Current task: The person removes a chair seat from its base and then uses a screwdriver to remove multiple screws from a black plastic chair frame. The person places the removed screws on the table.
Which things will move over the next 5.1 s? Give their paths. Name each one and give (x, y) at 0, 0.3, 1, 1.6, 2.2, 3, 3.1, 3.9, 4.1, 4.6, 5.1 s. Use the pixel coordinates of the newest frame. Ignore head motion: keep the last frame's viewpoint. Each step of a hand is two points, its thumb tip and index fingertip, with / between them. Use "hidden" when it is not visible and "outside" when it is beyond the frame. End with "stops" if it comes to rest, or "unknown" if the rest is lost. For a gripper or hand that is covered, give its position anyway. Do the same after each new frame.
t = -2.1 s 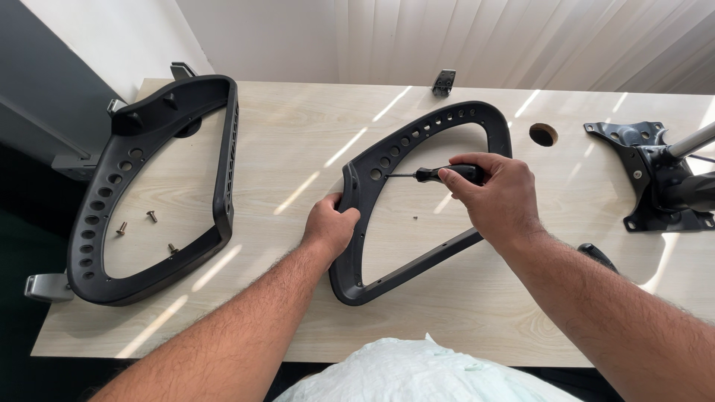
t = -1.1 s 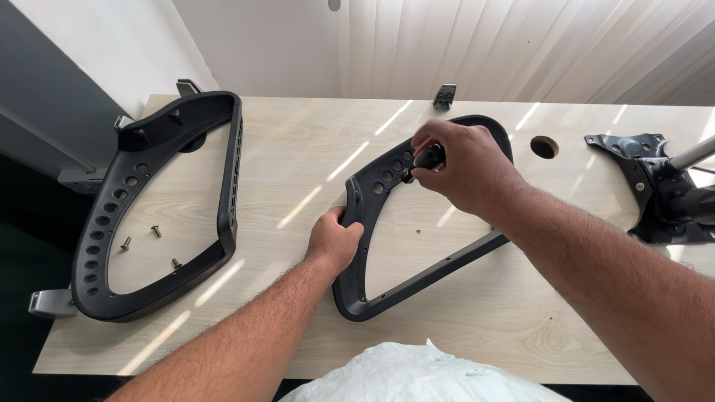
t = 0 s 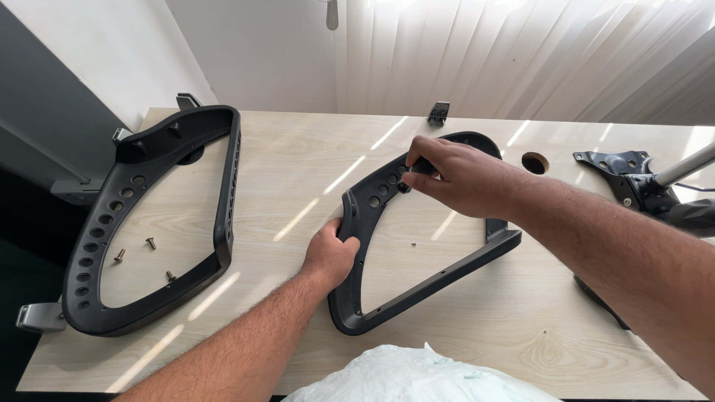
left hand: (350, 244)/(341, 223) (351, 245)/(340, 224) (351, 247)/(350, 233) stops
right hand: (408, 179)/(418, 171) (402, 168)/(415, 158) (406, 187)/(424, 183) (410, 193)/(408, 181) (402, 176)/(413, 166) (406, 181)/(428, 175) (408, 181)/(419, 173) (398, 176)/(406, 174) (405, 190)/(404, 187) (405, 182)/(417, 174) (422, 179)/(429, 171)

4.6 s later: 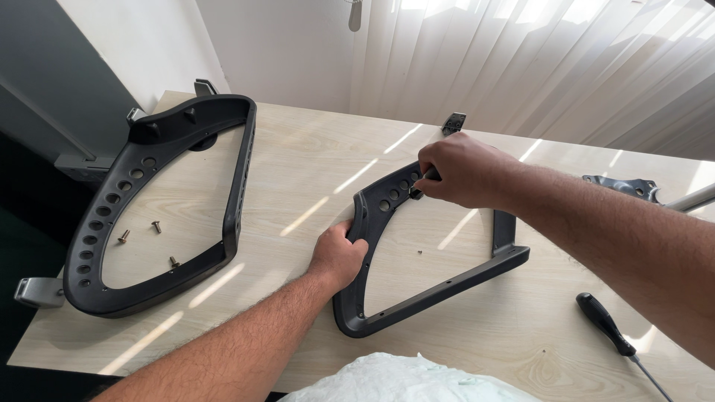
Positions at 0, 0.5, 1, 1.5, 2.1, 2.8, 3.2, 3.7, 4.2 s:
right hand: (418, 187)/(430, 181) (435, 186)/(443, 179) (422, 173)/(451, 190) (426, 194)/(422, 181) (414, 185)/(428, 174) (420, 200)/(433, 187) (432, 193)/(435, 169) (427, 199)/(427, 188) (423, 190)/(442, 186)

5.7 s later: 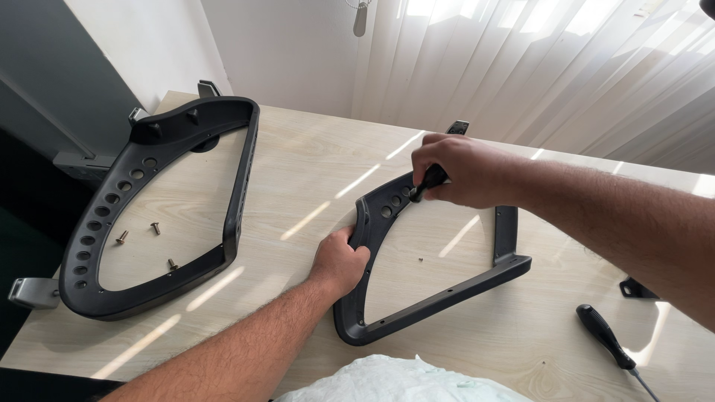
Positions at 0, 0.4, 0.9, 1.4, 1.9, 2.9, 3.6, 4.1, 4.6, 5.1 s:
right hand: (422, 199)/(419, 185) (415, 182)/(446, 188) (413, 201)/(416, 164) (429, 201)/(417, 194) (427, 191)/(431, 182) (406, 186)/(423, 167) (425, 171)/(452, 188) (420, 185)/(441, 159) (422, 202)/(414, 176) (435, 196)/(430, 182)

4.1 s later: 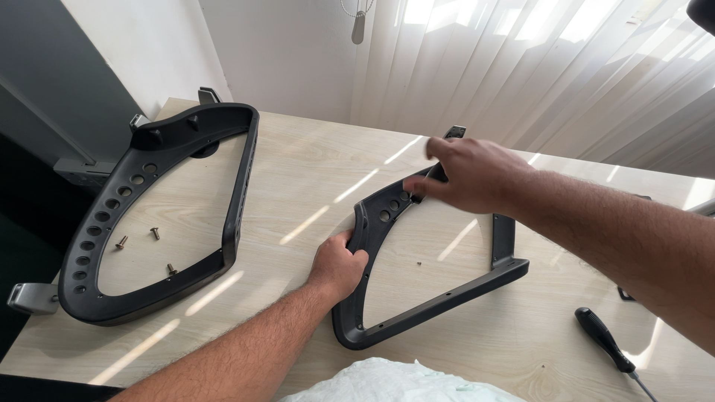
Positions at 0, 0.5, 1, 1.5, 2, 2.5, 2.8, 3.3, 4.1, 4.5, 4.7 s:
right hand: (417, 188)/(437, 163) (419, 205)/(411, 180) (432, 199)/(427, 186) (420, 205)/(420, 189) (424, 198)/(438, 193) (423, 188)/(442, 182) (421, 203)/(400, 189) (434, 202)/(408, 191) (423, 189)/(437, 185) (415, 195)/(433, 185) (423, 196)/(434, 189)

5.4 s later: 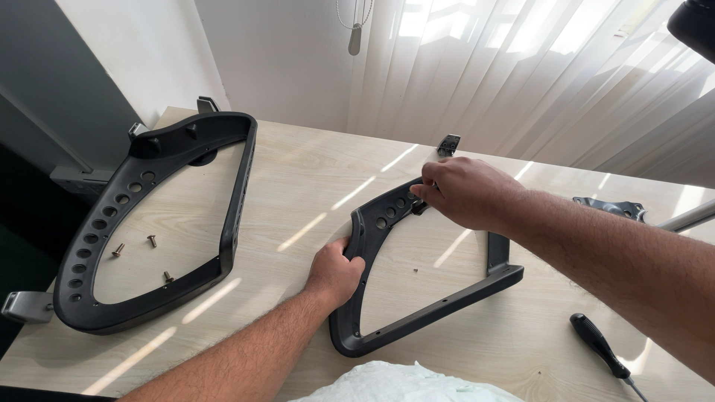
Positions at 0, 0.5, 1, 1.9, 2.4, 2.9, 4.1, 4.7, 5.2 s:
black-handled screwdriver: (426, 201) (422, 199) (425, 203) (420, 201) (424, 201) (425, 204) (427, 206) (446, 221) (454, 236)
left hand: (353, 264)/(352, 249) (353, 264)/(352, 249) (354, 264)/(354, 254) (353, 264)/(353, 254) (353, 265)/(353, 255) (353, 265)/(352, 252) (353, 265)/(351, 250) (358, 259)/(341, 228) (379, 222)/(371, 221)
right hand: (414, 195)/(435, 198) (427, 209)/(409, 193) (416, 193)/(441, 197) (412, 197)/(430, 193) (405, 215)/(413, 188) (427, 216)/(420, 206) (419, 194)/(438, 205) (442, 215)/(452, 221) (467, 237)/(467, 242)

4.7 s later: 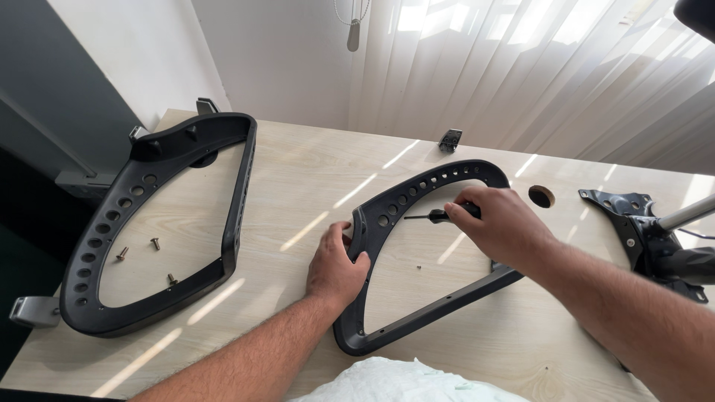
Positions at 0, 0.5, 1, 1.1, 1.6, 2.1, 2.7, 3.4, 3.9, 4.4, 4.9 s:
black-handled screwdriver: (449, 214) (458, 229) (460, 235) stops
small metal screw: hidden hidden hidden hidden hidden hidden hidden (460, 226) (493, 236) (482, 235) hidden
left hand: (362, 255)/(345, 225) (383, 218)/(375, 217) (385, 219)/(381, 223) (384, 219)/(380, 223) (386, 221)/(373, 220) (386, 220)/(372, 218) (402, 223)/(402, 228) (456, 214)/(465, 228) (478, 228)/(498, 235) (474, 233)/(491, 232) (444, 265)/(441, 263)
right hand: (445, 208)/(456, 214) (471, 230)/(471, 235) (480, 239)/(473, 244) (484, 239)/(475, 244) (488, 245)/(478, 248) (489, 244)/(479, 247) (491, 241)/(481, 247) stops

